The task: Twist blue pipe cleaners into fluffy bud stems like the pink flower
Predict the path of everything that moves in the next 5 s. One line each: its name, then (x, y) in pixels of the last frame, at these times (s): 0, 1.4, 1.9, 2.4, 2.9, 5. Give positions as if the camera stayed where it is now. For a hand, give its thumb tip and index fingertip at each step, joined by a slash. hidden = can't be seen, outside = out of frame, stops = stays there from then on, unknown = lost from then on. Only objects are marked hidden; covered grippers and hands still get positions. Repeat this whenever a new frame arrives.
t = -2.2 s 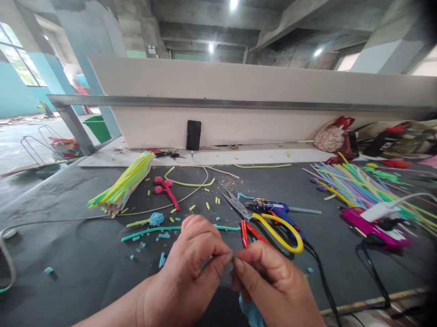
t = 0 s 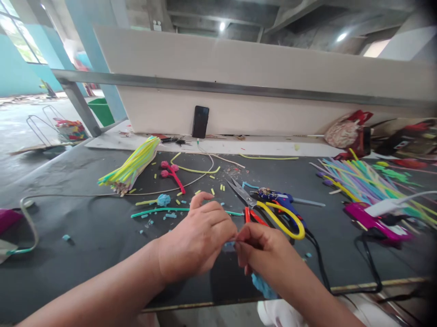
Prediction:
blue pipe cleaner bud stem: (259, 280) (267, 276) (261, 272) (257, 265) (256, 270) (259, 296)
left hand: (223, 235)/(229, 244) (226, 228)/(226, 240) (224, 230)/(218, 243) (226, 233)/(226, 245) (232, 236)/(233, 230) unknown
right hand: (232, 245)/(238, 249) (241, 227)/(245, 240) (241, 224)/(244, 238) (245, 228)/(237, 228) (242, 234)/(239, 243) (239, 240)/(237, 250)

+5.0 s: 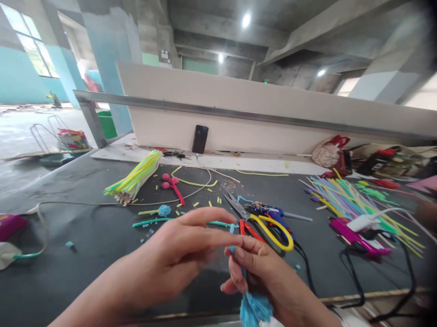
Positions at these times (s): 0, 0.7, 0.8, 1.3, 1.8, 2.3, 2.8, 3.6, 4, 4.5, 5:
blue pipe cleaner bud stem: (249, 292) (252, 280) (247, 278) (253, 282) (260, 298) (236, 314) (241, 296) (238, 308) (243, 297) (241, 298) (238, 306)
right hand: (232, 244)/(230, 254) (234, 241)/(238, 255) (230, 241)/(233, 255) (228, 239)/(233, 252) (228, 257)/(230, 264) (233, 265)/(233, 284) (229, 248)/(222, 261) (226, 262)/(227, 281) (225, 265)/(226, 271) (221, 269)/(227, 280) (226, 268)/(231, 289)

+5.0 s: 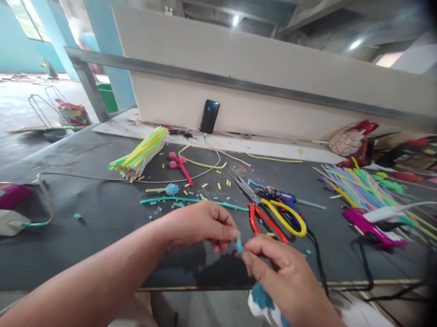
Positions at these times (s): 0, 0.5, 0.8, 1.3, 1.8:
blue pipe cleaner bud stem: (258, 291) (268, 283) (264, 274) (265, 270) (263, 280)
left hand: (239, 237)/(237, 238) (248, 236)/(247, 241) (242, 236)/(242, 242) (240, 229)/(240, 235) (240, 230)/(240, 242)
right hand: (243, 252)/(248, 272) (258, 245)/(257, 254) (254, 237)/(257, 251) (251, 234)/(254, 250) (251, 240)/(252, 251)

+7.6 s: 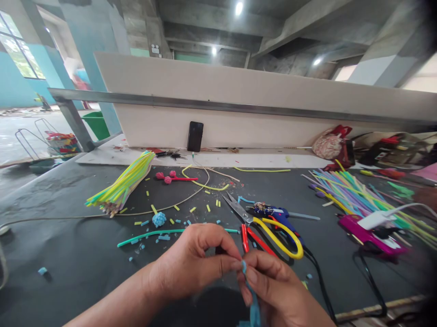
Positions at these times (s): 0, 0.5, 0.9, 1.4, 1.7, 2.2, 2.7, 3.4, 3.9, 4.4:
blue pipe cleaner bud stem: (253, 302) (242, 296) (254, 291) (239, 260) (244, 291) (223, 275) (215, 287) (214, 215) (216, 214) (217, 218)
left hand: (242, 264)/(238, 269) (236, 249)/(231, 262) (240, 242)/(237, 244) (241, 246)/(231, 256) (238, 237)/(241, 251) (246, 254)/(242, 266) (242, 269)/(240, 277) (236, 232)/(233, 238) (233, 230)/(230, 234) (232, 230)/(228, 238)
right hand: (244, 265)/(244, 280) (244, 259)/(239, 274) (238, 257)/(237, 267) (243, 261)/(247, 286) (240, 248)/(241, 266) (257, 228)/(252, 239) (244, 240)/(248, 259) (238, 249)/(237, 251) (233, 242)/(236, 258) (234, 250)/(234, 261)

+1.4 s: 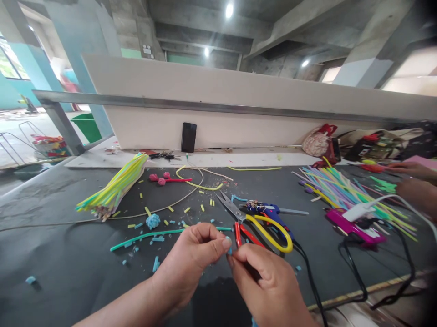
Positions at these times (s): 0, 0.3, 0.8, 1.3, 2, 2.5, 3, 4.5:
blue pipe cleaner bud stem: (231, 254) (235, 284) (215, 270) (208, 282) (207, 213) (208, 212) (209, 216) (211, 219)
left hand: (231, 241)/(223, 251) (229, 233)/(232, 246) (236, 249)/(233, 260) (233, 263)/(231, 271) (227, 228)/(224, 234) (225, 227)/(221, 230) (223, 226)/(219, 234) (222, 225)/(216, 241)
right hand: (234, 256)/(238, 279) (232, 243)/(233, 261) (247, 224)/(243, 234) (235, 235)/(239, 254) (230, 244)/(229, 247) (224, 238)/(228, 253) (225, 245)/(227, 256) (216, 247)/(217, 265)

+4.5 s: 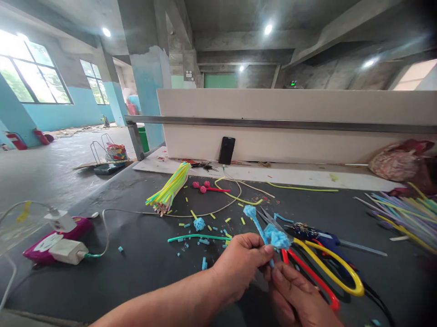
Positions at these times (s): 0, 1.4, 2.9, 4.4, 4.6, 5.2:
blue pipe cleaner bud stem: (263, 236) (277, 253) (264, 240) (269, 247) (269, 250) (263, 244)
left hand: (279, 244)/(269, 260) (285, 263)/(275, 268) (274, 247)/(265, 251) (290, 269)/(290, 275) (288, 261)/(281, 271) (285, 256)/(278, 262)
right hand: (270, 265)/(269, 285) (293, 267)/(299, 252) (277, 264)/(270, 262) (281, 253)/(281, 258) (284, 255)/(287, 268) (282, 254)/(277, 255)

